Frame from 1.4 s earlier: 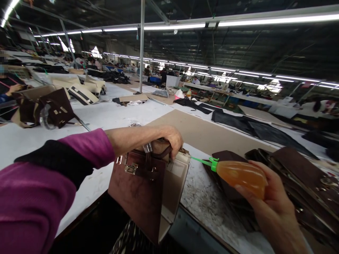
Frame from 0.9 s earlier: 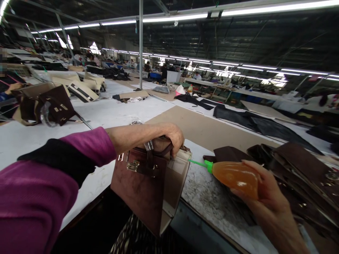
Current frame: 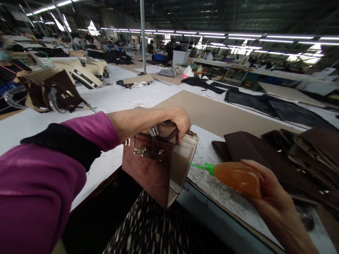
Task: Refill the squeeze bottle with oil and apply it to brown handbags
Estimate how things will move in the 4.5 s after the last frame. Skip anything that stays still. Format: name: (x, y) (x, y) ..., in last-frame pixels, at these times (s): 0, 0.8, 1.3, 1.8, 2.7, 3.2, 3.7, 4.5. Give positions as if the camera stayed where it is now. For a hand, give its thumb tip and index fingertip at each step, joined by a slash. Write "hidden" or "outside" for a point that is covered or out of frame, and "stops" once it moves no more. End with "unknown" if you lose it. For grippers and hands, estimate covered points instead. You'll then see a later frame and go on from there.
squeeze bottle with green nozzle: (236, 177) (218, 190) (217, 192) (225, 170) (215, 165) (213, 172) (213, 175) (210, 181)
brown handbag with gold clasps: (158, 162) (158, 160) hidden hidden (158, 145) (154, 149) (152, 151) (152, 151)
right hand: (237, 187)/(244, 164) (217, 199)/(220, 177) (217, 201)/(220, 179) (226, 174)/(235, 162) (212, 167)/(221, 158) (212, 174)/(220, 164) (213, 176)/(219, 167) (211, 181)/(214, 171)

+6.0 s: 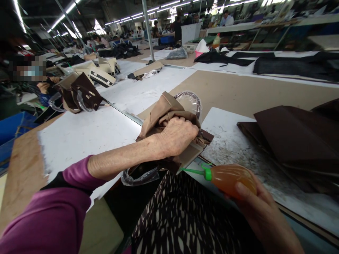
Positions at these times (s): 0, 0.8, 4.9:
brown handbag with gold clasps: (168, 135) (168, 134) (58, 100)
left hand: (184, 137)/(188, 136) (185, 133)/(187, 133) (47, 113)/(40, 113)
right hand: (235, 181)/(231, 167) (234, 185)/(238, 167) unknown

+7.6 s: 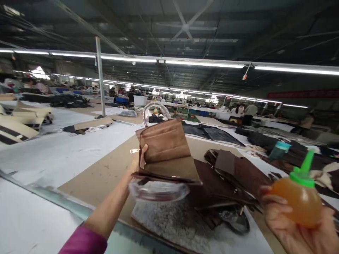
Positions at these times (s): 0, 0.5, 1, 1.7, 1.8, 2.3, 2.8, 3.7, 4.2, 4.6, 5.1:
squeeze bottle with green nozzle: hidden (211, 152) (184, 145) (179, 142) (178, 142) (175, 144) (177, 148) (175, 153) (175, 154) (176, 160) (185, 163)
brown handbag with wrapped handles: (165, 155) (165, 169) (163, 204) (156, 207) (155, 208) (143, 195) (139, 197) (142, 208) (144, 211) (145, 207) (148, 198)
left hand: (149, 144)/(152, 145) (157, 166)/(163, 168) unknown

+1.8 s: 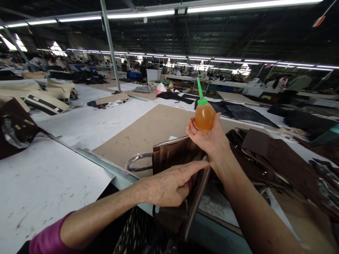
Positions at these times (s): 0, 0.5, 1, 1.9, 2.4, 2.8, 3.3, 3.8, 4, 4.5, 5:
squeeze bottle with green nozzle: (204, 116) (200, 117) (202, 123) (200, 127) (201, 129) (202, 136) (215, 140) (249, 157) (245, 159) (232, 156) (227, 156)
brown handbag with wrapped handles: (179, 180) (166, 167) (163, 168) (166, 179) (167, 181) (167, 176) (170, 169) (149, 161) (151, 163) stops
left hand: (185, 188)/(210, 164) (139, 175)/(138, 179) (122, 143)/(125, 142) (169, 151)/(162, 157) (164, 164)/(160, 161) (169, 152)/(157, 146) (162, 134)/(164, 136) (165, 131)/(165, 132) (168, 137)/(167, 137) (171, 138)/(170, 137) (170, 138)/(170, 137)
right hand: (220, 111)/(200, 115) (214, 111)/(196, 115) (214, 116)/(196, 119) (212, 119)/(194, 122) (214, 122)/(195, 126) (215, 128)/(195, 132) (228, 130)/(205, 133) (261, 149)/(247, 146) (248, 159)/(246, 148) (228, 162)/(243, 141) (223, 164)/(235, 145)

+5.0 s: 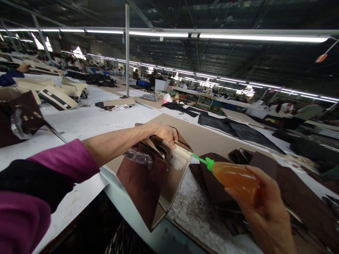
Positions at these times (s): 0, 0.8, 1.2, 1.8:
squeeze bottle with green nozzle: (235, 181) (231, 186) (226, 191) (217, 208)
right hand: (231, 189)/(245, 169) (230, 193)/(241, 174) (224, 200)/(233, 179) (215, 218)/(221, 195)

